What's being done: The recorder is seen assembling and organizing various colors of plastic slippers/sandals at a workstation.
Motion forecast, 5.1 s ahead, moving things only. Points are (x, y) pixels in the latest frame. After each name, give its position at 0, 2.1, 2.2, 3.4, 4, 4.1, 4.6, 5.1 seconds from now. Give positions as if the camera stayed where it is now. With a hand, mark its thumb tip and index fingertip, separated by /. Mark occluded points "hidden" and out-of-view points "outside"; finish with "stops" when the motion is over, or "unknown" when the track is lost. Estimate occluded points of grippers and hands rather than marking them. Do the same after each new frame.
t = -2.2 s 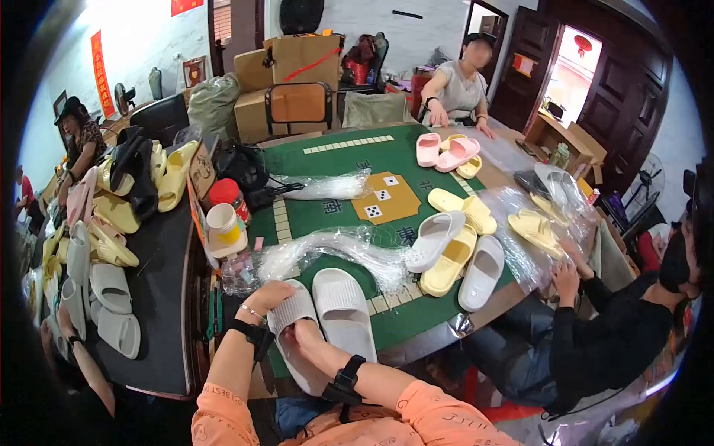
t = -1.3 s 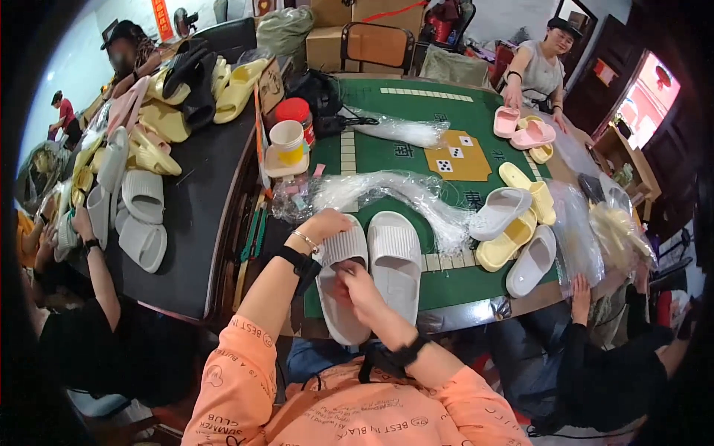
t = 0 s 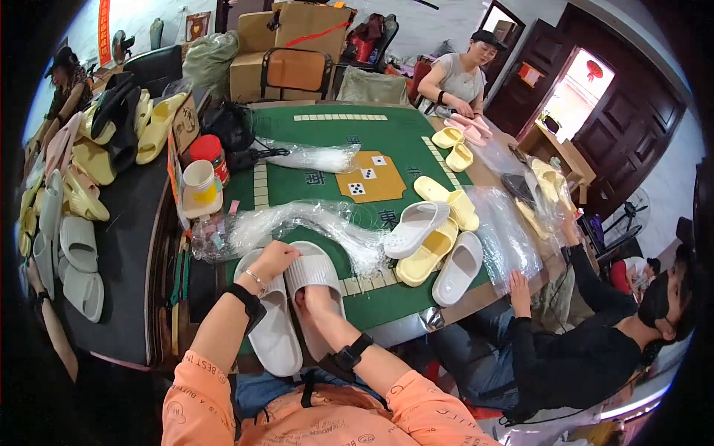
light grey ribbed slipper: (268, 316) (268, 316) (268, 316) (268, 316) (268, 316) (268, 316) (268, 316) (377, 235)
light grey ribbed slipper: (316, 299) (321, 306) (321, 306) (321, 306) (321, 306) (321, 306) (321, 306) (413, 239)
left hand: (298, 254)/(297, 255) (281, 238)/(287, 242) (282, 235)/(288, 238) (280, 241)/(286, 239) (287, 239)/(291, 239) (288, 242)/(291, 242) (286, 235)/(291, 235) (228, 221)/(233, 214)
right hand: (308, 272)/(304, 280) (293, 238)/(290, 232) (296, 237)/(293, 230) (290, 240)/(289, 245) (293, 239)/(291, 244) (294, 242)/(291, 246) (297, 318)/(297, 300) (393, 247)/(393, 237)

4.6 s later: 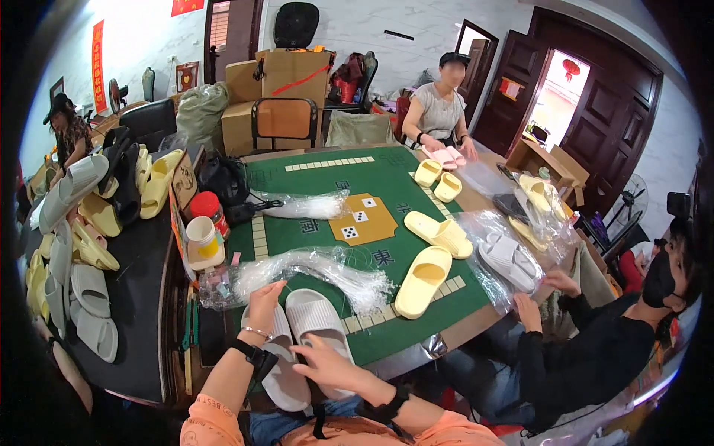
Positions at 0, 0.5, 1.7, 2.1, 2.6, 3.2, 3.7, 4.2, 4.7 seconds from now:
light grey ribbed slipper: (279, 362) (363, 277) (426, 233) stops
light grey ribbed slipper: (320, 340) (397, 276) (459, 269) stops
light grey ribbed slipper: (62, 198) (62, 198) (54, 204) (62, 204) (50, 194) (294, 357) (326, 349) (273, 325) (282, 340)
light grey ribbed slipper: (86, 174) (86, 174) (79, 181) (85, 181) (77, 174) (314, 284) (370, 294) (342, 331) (327, 323)
left hand: (281, 285)/(286, 284) (224, 277)/(229, 270) (63, 198)/(70, 198) (68, 196)/(76, 198) (69, 205)/(62, 200) (291, 339)/(295, 332) (345, 359)/(331, 335) (266, 350)/(265, 351) (261, 350)/(261, 347)
right hand: (298, 360)/(297, 343) (381, 285)/(381, 275) (421, 298)/(428, 280) (388, 296)/(390, 279) (371, 303)/(370, 287) (337, 322)/(309, 319) (383, 326)/(369, 307) (363, 320)/(347, 324) (378, 298)/(383, 299)

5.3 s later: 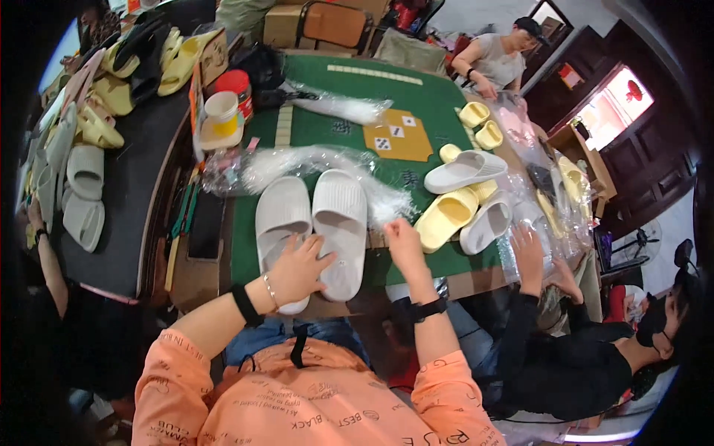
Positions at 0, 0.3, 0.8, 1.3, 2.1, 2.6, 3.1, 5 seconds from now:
thin clear plastic tie: (388, 222) (396, 220) hidden hidden hidden hidden hidden (334, 175)
left hand: (323, 287)/(334, 256) (324, 285)/(337, 256) (314, 243)/(315, 239) (288, 199)/(285, 204) (288, 190)/(287, 186) (293, 172)/(298, 157) (327, 188)/(340, 186) (327, 187)/(333, 181)
right hand: (387, 226)/(392, 229) (399, 226)/(402, 229) (344, 259)/(340, 273) (268, 240)/(263, 234) (287, 253)/(281, 245) (410, 285)/(392, 254) (352, 245)/(338, 242) (340, 180)/(345, 178)

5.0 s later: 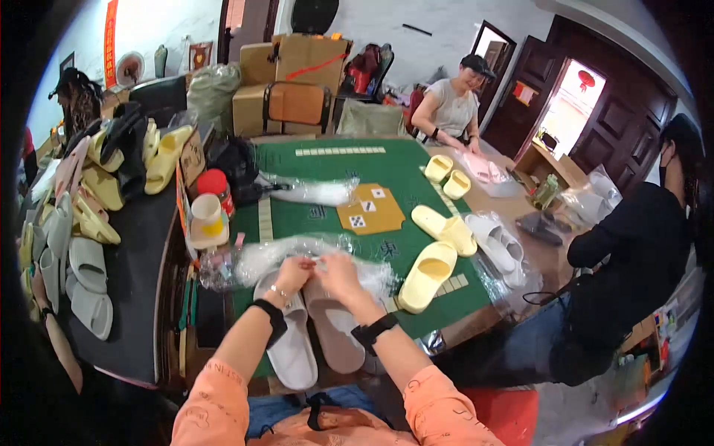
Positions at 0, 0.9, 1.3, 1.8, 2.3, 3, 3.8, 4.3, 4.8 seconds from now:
light grey ribbed slipper: (286, 332) (286, 332) (286, 332) (286, 332) (286, 332) (286, 332) (280, 340) (419, 234) (451, 235)
light grey ribbed slipper: (335, 323) (335, 323) (335, 323) (335, 323) (335, 323) (335, 323) (330, 318) (449, 255) (472, 268)
light grey ribbed slipper: (88, 265) (88, 265) (88, 265) (88, 265) (88, 265) (88, 265) (88, 265) (96, 263) (102, 259)
light grey ribbed slipper: (91, 310) (91, 310) (91, 310) (91, 310) (91, 310) (91, 310) (91, 310) (102, 295) (110, 287)
thin clear plastic tie: (315, 260) (291, 263) (296, 261) (292, 262) (287, 264) (296, 269) hidden hidden hidden
left hand: (311, 271)/(315, 264) (287, 256)/(301, 259) (293, 267)/(295, 266) (284, 264)/(289, 261) (283, 268)/(286, 265) (293, 270)/(296, 269) (127, 252)/(120, 244) (80, 269)/(76, 275) (89, 283)/(91, 280)
right hand: (320, 265)/(325, 262) (293, 270)/(293, 270) (305, 260)/(305, 260) (301, 267)/(302, 268) (292, 269)/(294, 268) (298, 271)/(297, 273) (313, 343)/(308, 317) (428, 237)/(439, 226) (456, 236)/(463, 223)

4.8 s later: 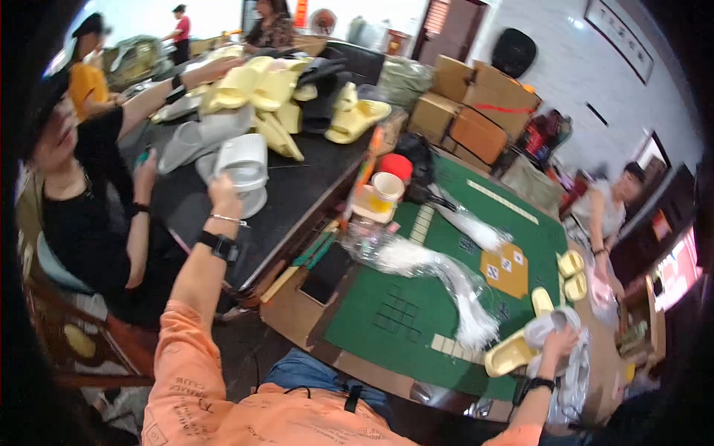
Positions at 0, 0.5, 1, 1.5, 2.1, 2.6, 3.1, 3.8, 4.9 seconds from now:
light grey ribbed slipper: (242, 163) (207, 160) (320, 190) (438, 234) (436, 272) (419, 318) (386, 350) (384, 327) (374, 324)
light grey ribbed slipper: (236, 190) (237, 198) (347, 286) (483, 315) (540, 329) (448, 276) (422, 304) (420, 342) (420, 342)
left hand: (215, 173)/(217, 172) (199, 189)/(202, 177) (281, 272)/(290, 248) (388, 253)/(397, 234) (387, 277)/(401, 230) (421, 384)/(411, 353) (408, 357)/(412, 352) (375, 315)/(370, 296) (412, 323)/(424, 296)
right hand: (552, 329)/(564, 321) (485, 286)/(493, 271) (301, 349)/(339, 290) (500, 326)/(506, 319) (531, 353)/(548, 348) (478, 316)/(463, 308) (459, 338)/(457, 345) (482, 309)/(488, 306) (542, 311)/(535, 308)

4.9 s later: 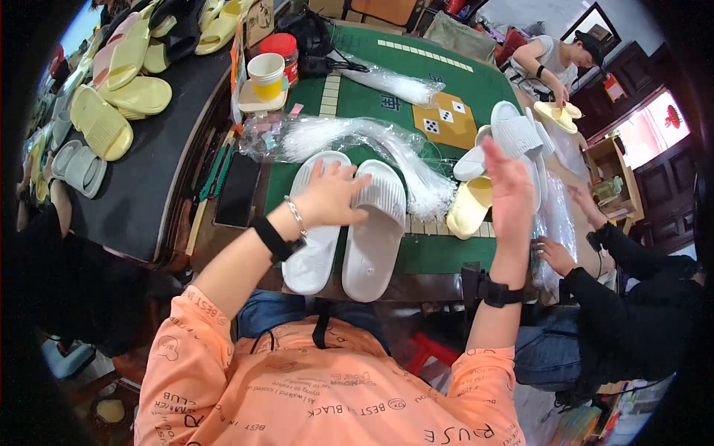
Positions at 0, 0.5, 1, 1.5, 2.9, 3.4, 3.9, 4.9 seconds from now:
thin clear plastic tie: hidden hidden (414, 217) (414, 220) (339, 278) hidden hidden hidden
left hand: (359, 209)/(363, 173) (343, 191)/(344, 172) (347, 200)/(347, 172) (348, 201)/(349, 172) (340, 163)/(336, 169) (356, 169)/(349, 174) (354, 161)/(355, 164) (378, 171)/(376, 174)
right hand: (515, 163)/(505, 160) (466, 190)/(464, 177) (429, 226)/(419, 214) (431, 222)/(428, 218) (342, 287)/(341, 293) (341, 222)/(337, 223) (392, 247)/(386, 236) (384, 229)/(376, 230)

